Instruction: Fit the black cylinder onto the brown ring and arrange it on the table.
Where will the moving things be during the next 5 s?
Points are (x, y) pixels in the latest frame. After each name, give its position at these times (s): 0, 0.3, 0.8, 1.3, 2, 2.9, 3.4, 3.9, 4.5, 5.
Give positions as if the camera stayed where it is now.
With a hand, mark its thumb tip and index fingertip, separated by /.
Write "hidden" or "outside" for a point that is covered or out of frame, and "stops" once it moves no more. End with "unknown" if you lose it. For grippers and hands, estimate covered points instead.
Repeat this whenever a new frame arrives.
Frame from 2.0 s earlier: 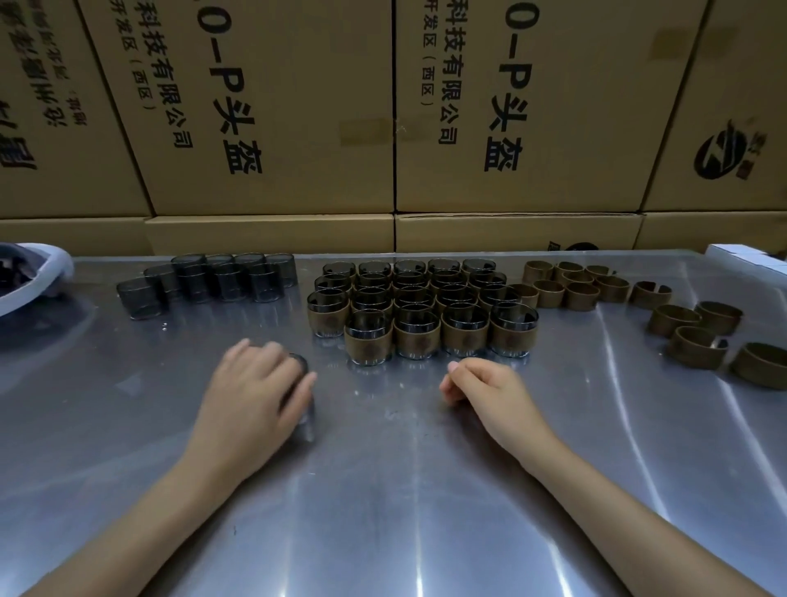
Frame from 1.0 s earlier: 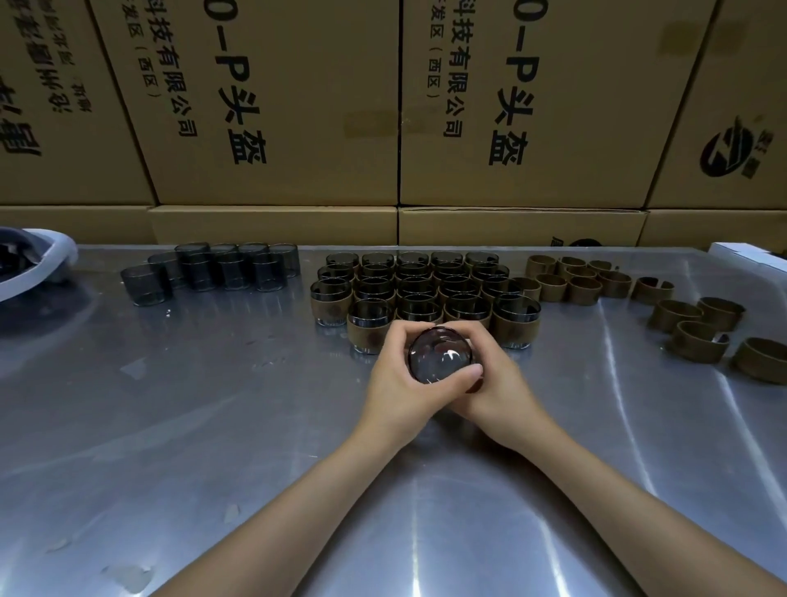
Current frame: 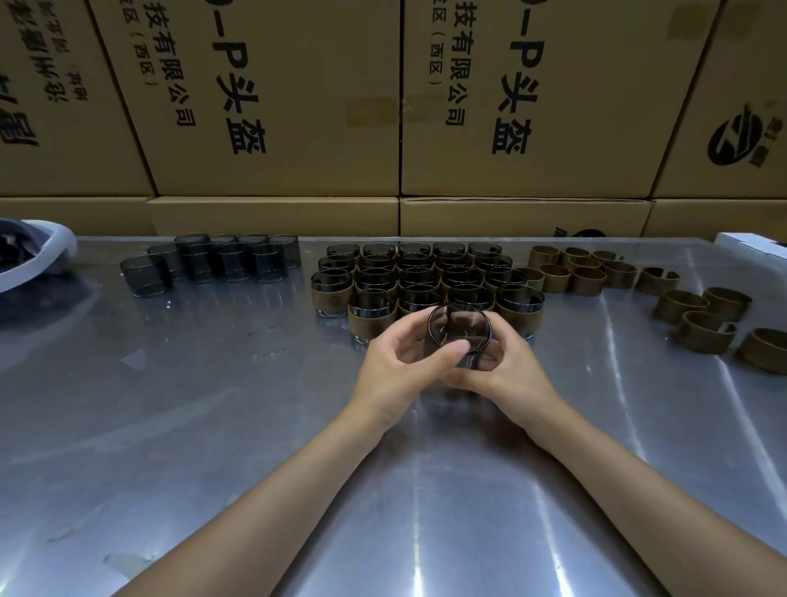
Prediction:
dark smoked glass cylinder cup: (459, 336) (433, 344) (428, 343) (453, 334) (438, 339) (438, 347) (444, 327) (452, 326) (454, 332) (450, 337)
left hand: (462, 350)/(447, 314) (477, 351)/(432, 327) (415, 311)/(451, 321) (402, 302)/(444, 322) (476, 345)/(459, 324) (430, 308)/(444, 325) (433, 317)/(432, 308) (436, 306)/(447, 318) (452, 351)/(440, 299) (446, 362)/(441, 309)
right hand: (437, 379)/(447, 327) (424, 388)/(433, 326) (413, 378)/(438, 316) (412, 368)/(454, 311) (423, 379)/(437, 315) (414, 389)/(430, 317) (460, 322)/(457, 308) (464, 355)/(465, 304) (458, 343)/(458, 306) (454, 324)/(452, 304)

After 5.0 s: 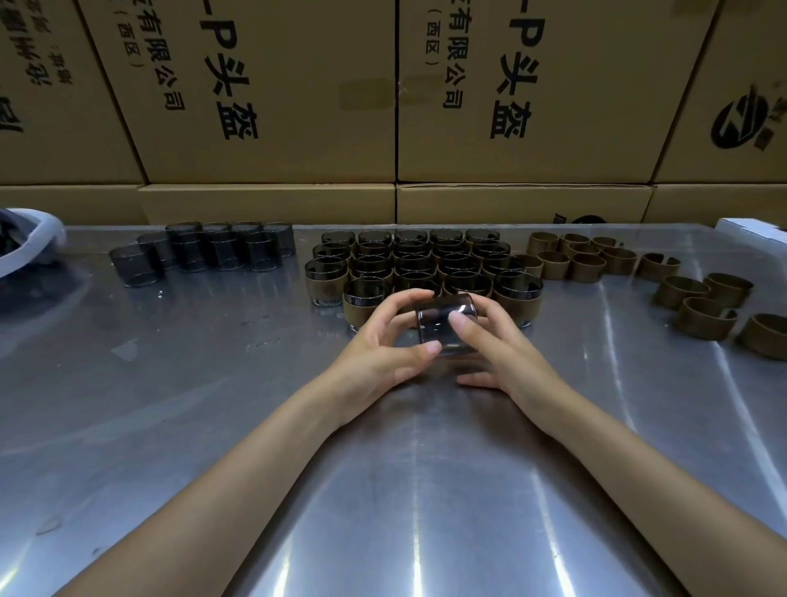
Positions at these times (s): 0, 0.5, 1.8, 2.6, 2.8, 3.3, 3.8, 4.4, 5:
dark smoked glass cylinder cup: (446, 325) (444, 334) (452, 351) (451, 351) (451, 351) (446, 354) (449, 344) (452, 338) (459, 330)
brown split ring sleeve: (706, 319) (706, 319) (706, 319) (612, 281) (507, 273) (445, 298) (450, 319) (455, 318) (459, 305)
left hand: (442, 351)/(437, 296) (435, 304)/(446, 296) (480, 358)/(456, 292) (468, 345)/(456, 295) (456, 325)/(449, 287) (425, 306)/(437, 281) (442, 326)/(446, 299) (444, 316)/(460, 315) (434, 290)/(452, 316)
right hand: (450, 311)/(448, 291) (456, 337)/(451, 293) (623, 313)/(631, 296) (598, 306)/(610, 301) (524, 309)/(522, 297) (457, 338)/(454, 324) (457, 345)/(459, 328) (459, 328)/(442, 304) (459, 308)/(452, 298)

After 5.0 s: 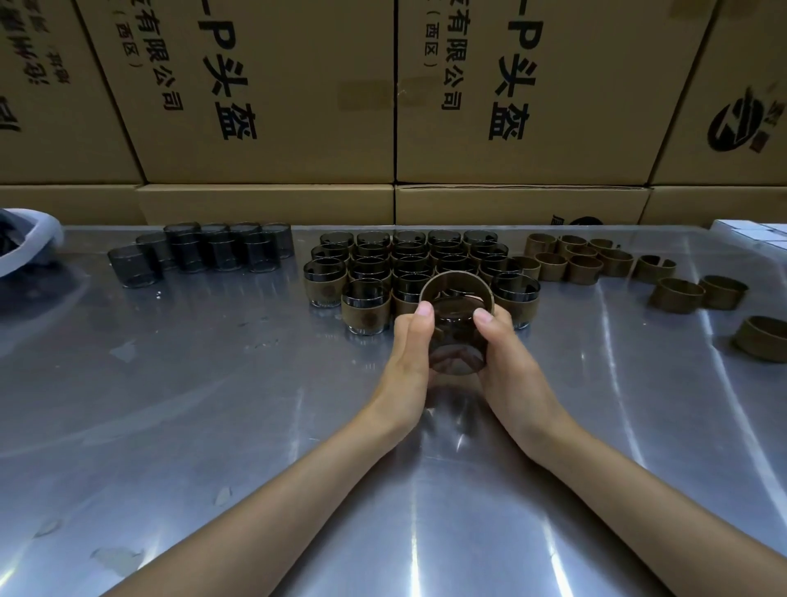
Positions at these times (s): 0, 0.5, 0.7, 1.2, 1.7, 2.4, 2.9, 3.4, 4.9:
dark smoked glass cylinder cup: (456, 332) (453, 348) (450, 341) (462, 335) (471, 342) (471, 389) (467, 370) (374, 335) (316, 305)
brown split ring sleeve: (456, 308) (453, 332) (451, 327) (466, 328) (473, 347) (472, 375) (470, 367) (377, 344) (317, 312)
left hand: (432, 292)/(449, 317) (429, 301)/(459, 312) (435, 309)/(449, 308) (453, 311)/(468, 327) (446, 327)/(483, 333) (433, 303)/(436, 362) (476, 344)/(445, 364) (386, 354)/(359, 343) (327, 325)/(286, 277)
right hand: (457, 311)/(450, 300) (474, 319)/(450, 300) (479, 307)/(430, 307) (484, 340)/(442, 330) (515, 350)/(448, 333) (490, 302)/(452, 349) (505, 303)/(479, 356) (500, 315)/(478, 320) (521, 318)/(535, 290)

